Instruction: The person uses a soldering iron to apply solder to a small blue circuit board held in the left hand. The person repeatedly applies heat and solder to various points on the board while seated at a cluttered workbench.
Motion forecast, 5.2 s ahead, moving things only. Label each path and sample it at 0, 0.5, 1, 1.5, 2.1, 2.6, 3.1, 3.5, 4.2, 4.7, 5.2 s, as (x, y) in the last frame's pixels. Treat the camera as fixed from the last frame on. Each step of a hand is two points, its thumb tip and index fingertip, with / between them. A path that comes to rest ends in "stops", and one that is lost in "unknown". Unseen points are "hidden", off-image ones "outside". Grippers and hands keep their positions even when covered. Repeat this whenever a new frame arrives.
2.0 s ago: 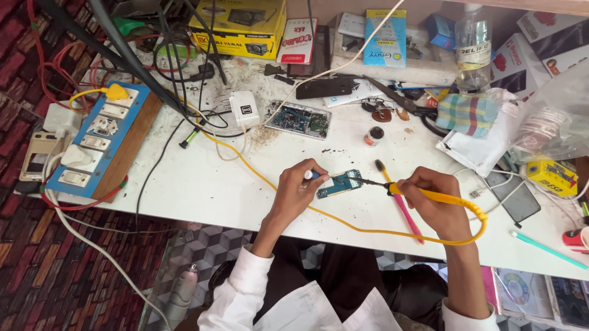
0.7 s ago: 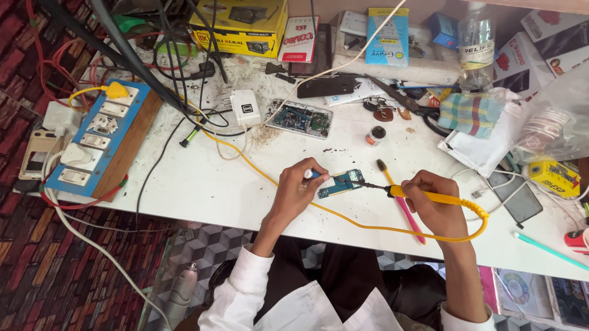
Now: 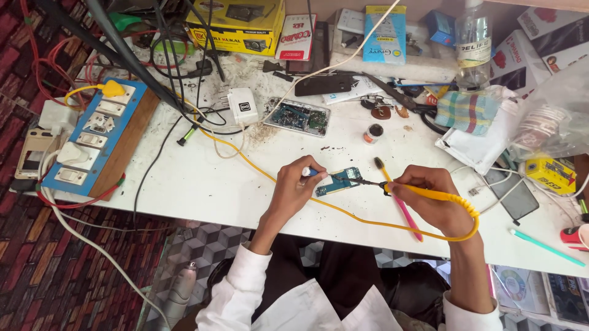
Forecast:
yellow soldering iron: (409, 189) (410, 188) (407, 188) (409, 186) (409, 189) (408, 187) (408, 188) (408, 187) (453, 205) (406, 228) (400, 221)
blue precision screwdriver with white cap: (312, 172) (313, 172) (313, 172) (313, 172) (312, 173) (313, 172) (312, 173) (313, 172) (263, 169) (310, 185) (306, 184)
left hand: (326, 173)/(320, 173) (327, 173)/(321, 174) (326, 173)/(320, 173) (326, 174)/(320, 174) (326, 173)/(320, 173) (327, 174)/(320, 174) (327, 174)/(321, 174) (327, 174)/(320, 174) (283, 168)/(276, 164) (321, 188)/(320, 181) (318, 186)/(318, 180)
right hand: (395, 190)/(397, 193) (398, 182)/(402, 193) (390, 189)/(392, 192) (397, 179)/(401, 191) (393, 190)/(395, 193) (395, 183)/(400, 192) (394, 183)/(400, 193) (392, 184)/(396, 190) (443, 200)/(441, 198) (393, 221)/(394, 223) (387, 214)/(385, 215)

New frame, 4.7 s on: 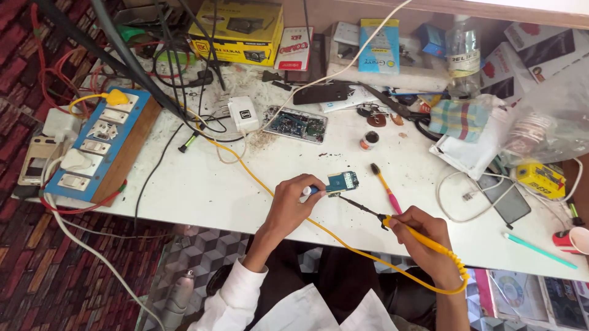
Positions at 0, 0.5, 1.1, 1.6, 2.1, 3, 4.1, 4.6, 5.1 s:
yellow soldering iron: (406, 231) (400, 224) (408, 216) (409, 215) (410, 216) (414, 213) (401, 208) (385, 212) (386, 214)
small blue circuit board: (337, 183) (343, 183) (344, 184) (348, 182) (349, 189) stops
blue precision screwdriver with white cap: (312, 190) (308, 189) hidden hidden hidden (298, 138) hidden hidden (296, 188)
opened white smartphone with exposed circuitry: (295, 125) (295, 125) (295, 125) (295, 125) (295, 125) (305, 124) (308, 169) stops
left hand: (323, 192)/(321, 186) (320, 191)/(319, 185) (312, 185)/(324, 169) (321, 196)/(330, 188) (322, 196)/(332, 188) (297, 139)/(299, 131) (291, 191)/(300, 186) (289, 193)/(301, 187) (297, 191)/(303, 182)
right hand: (394, 224)/(395, 226) (388, 217)/(386, 219) (401, 209)/(399, 210) (401, 209)/(399, 211) (401, 210)/(399, 210) (404, 205)/(403, 207) (389, 199)/(388, 204) (370, 204)/(373, 209) (372, 206)/(375, 208)

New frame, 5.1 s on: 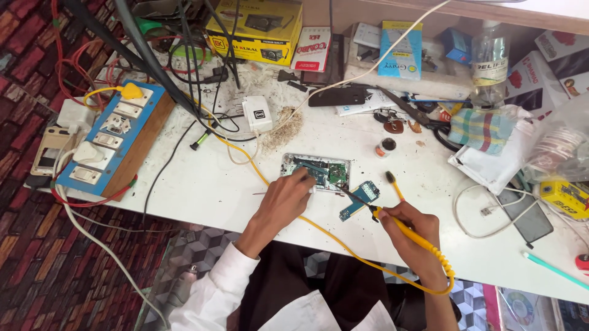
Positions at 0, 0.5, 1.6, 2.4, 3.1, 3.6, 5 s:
yellow soldering iron: (396, 222) (398, 217) (379, 214) (396, 227) (393, 230) stops
blue precision screwdriver with white cap: (304, 188) (290, 167) (282, 167) (299, 167) (289, 177) (295, 188) (297, 192)
opened white smartphone with exposed circuitry: (316, 173) (316, 172) (316, 172) (317, 170) (316, 187) stops
left hand: (304, 192)/(311, 183) (307, 163)/(308, 163) (290, 164)/(290, 156) (313, 164)/(311, 157) (302, 174)/(305, 172) (310, 189)/(310, 184) (310, 192)/(309, 187)
right hand: (381, 213)/(385, 215) (384, 207)/(386, 210) (365, 204)/(369, 210) (386, 218)/(384, 219) (381, 220)/(380, 220) stops

